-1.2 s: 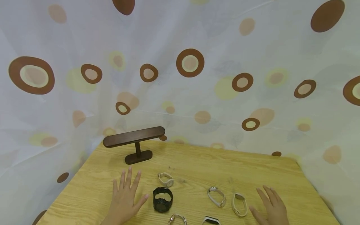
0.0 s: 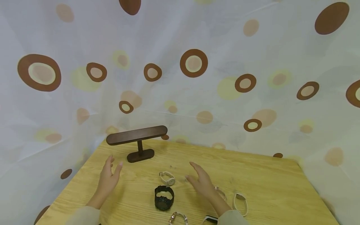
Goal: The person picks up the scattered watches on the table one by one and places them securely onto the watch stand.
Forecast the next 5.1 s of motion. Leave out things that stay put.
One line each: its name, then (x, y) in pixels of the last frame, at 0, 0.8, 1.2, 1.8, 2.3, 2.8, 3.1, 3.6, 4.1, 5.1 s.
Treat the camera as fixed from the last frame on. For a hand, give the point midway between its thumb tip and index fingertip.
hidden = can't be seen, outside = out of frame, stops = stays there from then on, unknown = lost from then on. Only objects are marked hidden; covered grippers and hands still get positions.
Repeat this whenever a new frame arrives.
dark wooden T-bar watch stand: (138, 136) (138, 136) (138, 136) (138, 136) (138, 136) (138, 136) (138, 136) (139, 136) (139, 136) (149, 137)
left hand: (124, 157) (115, 142) (114, 141) (114, 139) (114, 138) (114, 139) (114, 139) (115, 139) (115, 139) (124, 137)
right hand: (191, 166) (181, 144) (180, 140) (182, 138) (178, 135) (175, 134) (173, 133) (172, 131) (170, 130) (180, 135)

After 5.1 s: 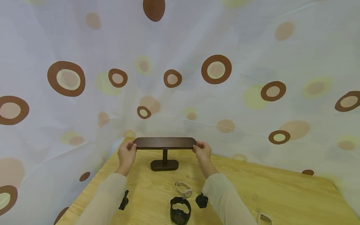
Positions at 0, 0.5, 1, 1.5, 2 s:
dark wooden T-bar watch stand: (165, 144) (170, 145) (173, 144) (180, 144) (189, 145)
left hand: (141, 142) (145, 142) (149, 141) (156, 140) (164, 141)
right hand: (198, 143) (202, 145) (206, 145) (213, 146) (223, 147)

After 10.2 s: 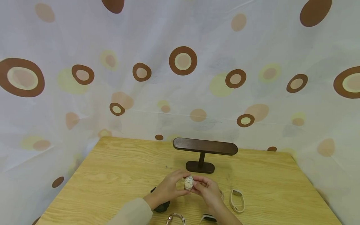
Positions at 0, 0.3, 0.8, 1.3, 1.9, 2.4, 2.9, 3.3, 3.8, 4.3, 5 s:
round white-faced watch with cream strap: (188, 183) (188, 183) (185, 181) (177, 177) (168, 171) (164, 161) (164, 153) (166, 148) (169, 144) (170, 143) (172, 142)
left hand: (195, 181) (194, 182) (191, 179) (184, 175) (175, 169) (171, 159) (171, 152) (173, 147) (175, 143) (177, 142) (179, 142)
right hand: (195, 177) (194, 177) (199, 176) (216, 176) (232, 169) (236, 155) (232, 149) stops

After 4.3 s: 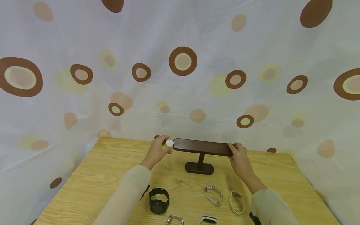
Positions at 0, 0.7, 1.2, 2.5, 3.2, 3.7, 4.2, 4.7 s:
round white-faced watch with cream strap: (169, 143) (172, 143) (173, 143) (175, 143) (176, 144) (177, 145) stops
left hand: (176, 142) (179, 142) (180, 143) (182, 143) (183, 143) (184, 144) stops

